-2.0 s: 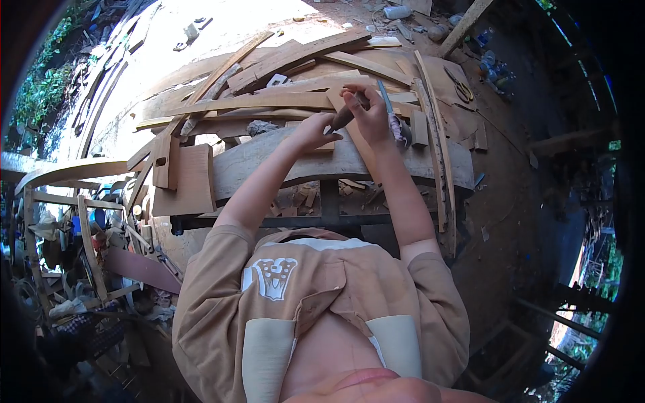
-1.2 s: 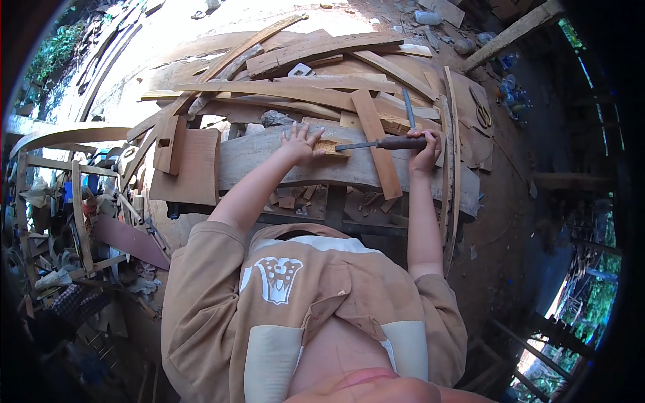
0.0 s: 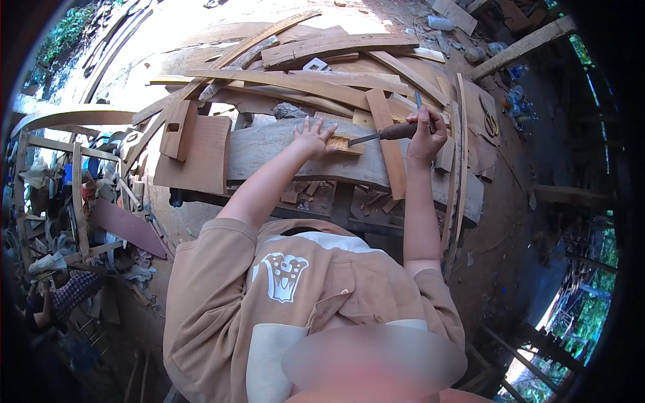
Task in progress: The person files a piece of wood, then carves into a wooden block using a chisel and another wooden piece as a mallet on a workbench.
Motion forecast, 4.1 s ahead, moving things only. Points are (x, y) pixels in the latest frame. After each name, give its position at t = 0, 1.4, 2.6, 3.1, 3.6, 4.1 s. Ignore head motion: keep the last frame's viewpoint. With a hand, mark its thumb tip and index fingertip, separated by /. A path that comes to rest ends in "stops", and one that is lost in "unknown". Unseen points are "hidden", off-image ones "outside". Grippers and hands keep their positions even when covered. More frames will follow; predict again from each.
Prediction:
chisel with dark wooden handle: (388, 133) (389, 140) (386, 127) (387, 124) (382, 124) (374, 127)
right hand: (424, 110)/(421, 110) (436, 122)/(439, 101) (445, 101)/(416, 93) (427, 76)/(405, 79) (416, 78)/(392, 88) (380, 117)/(383, 94)

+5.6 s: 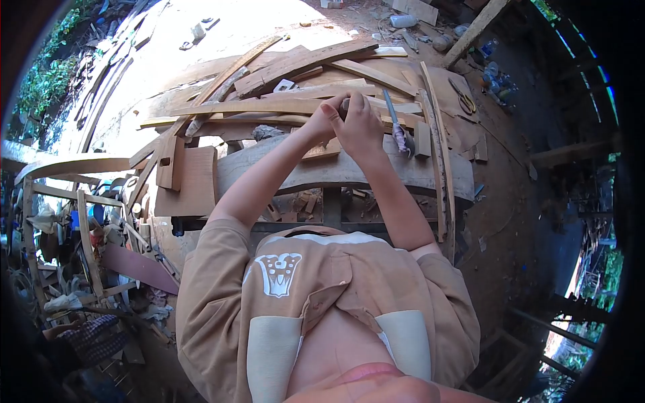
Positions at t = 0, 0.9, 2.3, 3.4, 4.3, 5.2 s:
chisel with dark wooden handle: (340, 114) (347, 114) (356, 115) (350, 111) stops
long wooden bar (mallet): hidden (374, 141) (397, 129) (464, 112) (397, 114) (372, 132)
left hand: (361, 126)/(358, 100) (367, 118)/(362, 109) (371, 123)/(370, 112) (371, 117)/(367, 109) (373, 113)/(372, 100) (367, 114)/(364, 101)
right hand: (324, 107)/(354, 101) (375, 163)/(390, 155) (398, 166)/(407, 156) (442, 152)/(441, 137) (393, 160)/(406, 147) (363, 141)/(382, 129)

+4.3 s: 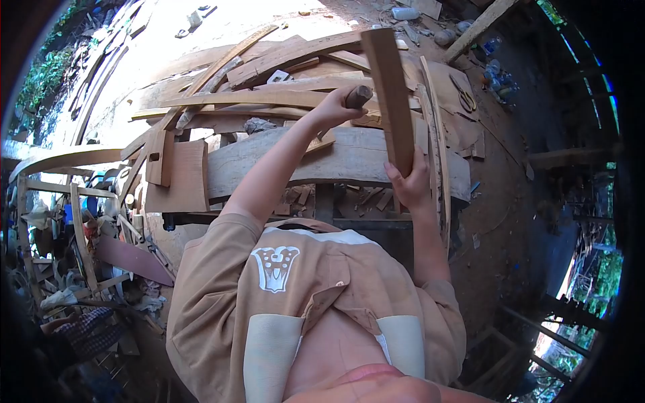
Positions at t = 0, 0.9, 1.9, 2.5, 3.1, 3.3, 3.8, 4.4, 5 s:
chisel with dark wooden handle: (347, 107) (342, 105) (352, 113) (366, 131) (349, 122) (341, 122) stops
long wooden bar (mallet): (395, 117) (368, 131) (351, 124) stops
left hand: (370, 111)/(369, 97) (363, 111)/(360, 97) (310, 153)/(301, 131) (307, 155)/(306, 134) (312, 158)/(314, 137) stops
right hand: (388, 163)/(403, 148) (358, 138)/(379, 126) (389, 87)/(379, 91) (414, 117)/(401, 115) (378, 97)/(367, 102) (358, 96)/(350, 102) (348, 95)/(342, 103) unknown

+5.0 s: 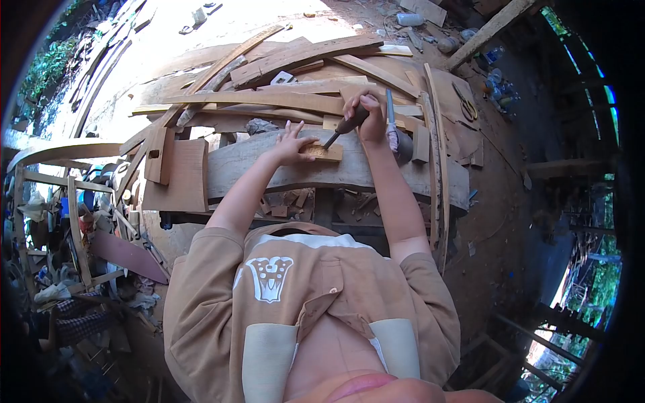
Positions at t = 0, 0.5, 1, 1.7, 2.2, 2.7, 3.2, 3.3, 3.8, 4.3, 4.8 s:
chisel with dark wooden handle: (345, 126) (341, 124) (343, 126) (335, 116) (339, 115) (344, 113) (344, 112) (345, 111) (349, 116) (355, 116) (348, 116)
long wooden bar (mallet): (356, 123) (356, 123) (362, 128) (368, 133) (368, 134) (385, 123) (394, 126) (407, 124) (441, 119) (475, 121) (401, 139)
right hand: (364, 99)/(356, 105) (355, 100)/(347, 106) (359, 102)/(348, 101) (373, 166)/(383, 164) (366, 170)/(388, 162) (387, 145)/(396, 149) (406, 185)/(415, 156) (413, 190)/(422, 160) (427, 191)/(438, 169) (438, 182)/(440, 158) (410, 199)/(421, 176)

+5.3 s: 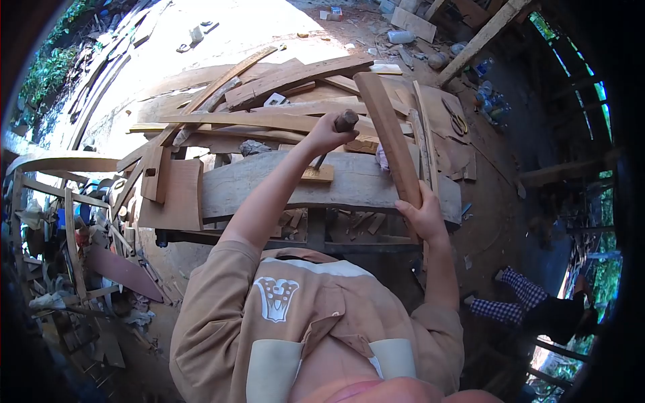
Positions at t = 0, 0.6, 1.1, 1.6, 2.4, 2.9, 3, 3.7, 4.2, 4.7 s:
chisel with dark wooden handle: (336, 134) (335, 129) (333, 128) (340, 130) (361, 165) (342, 152) (339, 151) (326, 146) (311, 140) (325, 139)
long wooden bar (mallet): (393, 144) (365, 154) (352, 149) (352, 149) (352, 149) (352, 149) (352, 149) (352, 149) (352, 149) (364, 150)
left hand: (356, 135)/(350, 130) (357, 127)/(348, 126) (339, 148)/(331, 134) (312, 180)/(303, 154) (311, 180)/(303, 156) unknown
right hand: (397, 204)/(407, 184) (362, 182)/(384, 171) (333, 99)/(333, 102) (348, 98)/(349, 107) (392, 148)/(384, 154) (351, 135)/(361, 134) (342, 135)/(353, 133) (312, 137)/(323, 137) (352, 145)/(365, 137) (358, 178)/(381, 168)

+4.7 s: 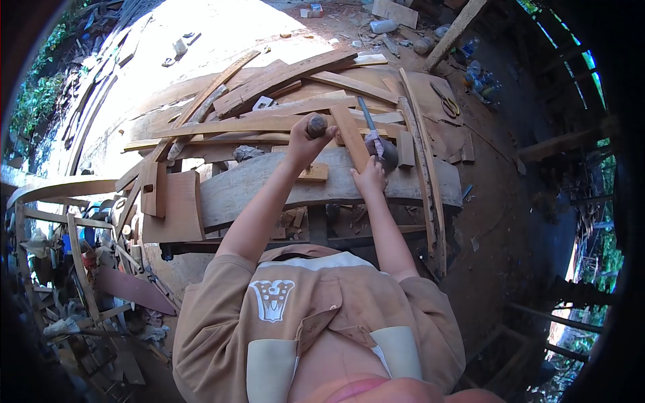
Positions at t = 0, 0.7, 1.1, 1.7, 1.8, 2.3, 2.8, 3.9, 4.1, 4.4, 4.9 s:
chisel with dark wooden handle: (313, 136) (314, 129) (314, 131) (319, 133) (323, 134) (321, 133) (316, 128) (301, 126) stops
long wooden bar (mallet): (354, 143) (392, 105) (367, 134) (450, 129) (364, 132) (370, 160) (355, 152) (357, 155) (356, 155) (356, 155) (363, 150)
left hand: (335, 130)/(323, 133) (335, 122)/(325, 124) (337, 123)/(329, 122) (343, 128)/(333, 127) (347, 128)/(338, 126) (345, 128)/(335, 125) (338, 120)/(328, 120) (318, 112)/(310, 115) (319, 114)/(310, 117) (321, 118)/(312, 121) (323, 118)/(314, 121)
right hand: (353, 171)/(375, 158) (380, 140)/(391, 137) (376, 183)/(391, 161) (398, 183)/(410, 155) (382, 186)/(396, 161) (369, 184)/(384, 178) (361, 182)/(377, 164) (360, 178)/(377, 163) (360, 178)/(377, 163) (360, 178)/(377, 164) (366, 174)/(382, 161)

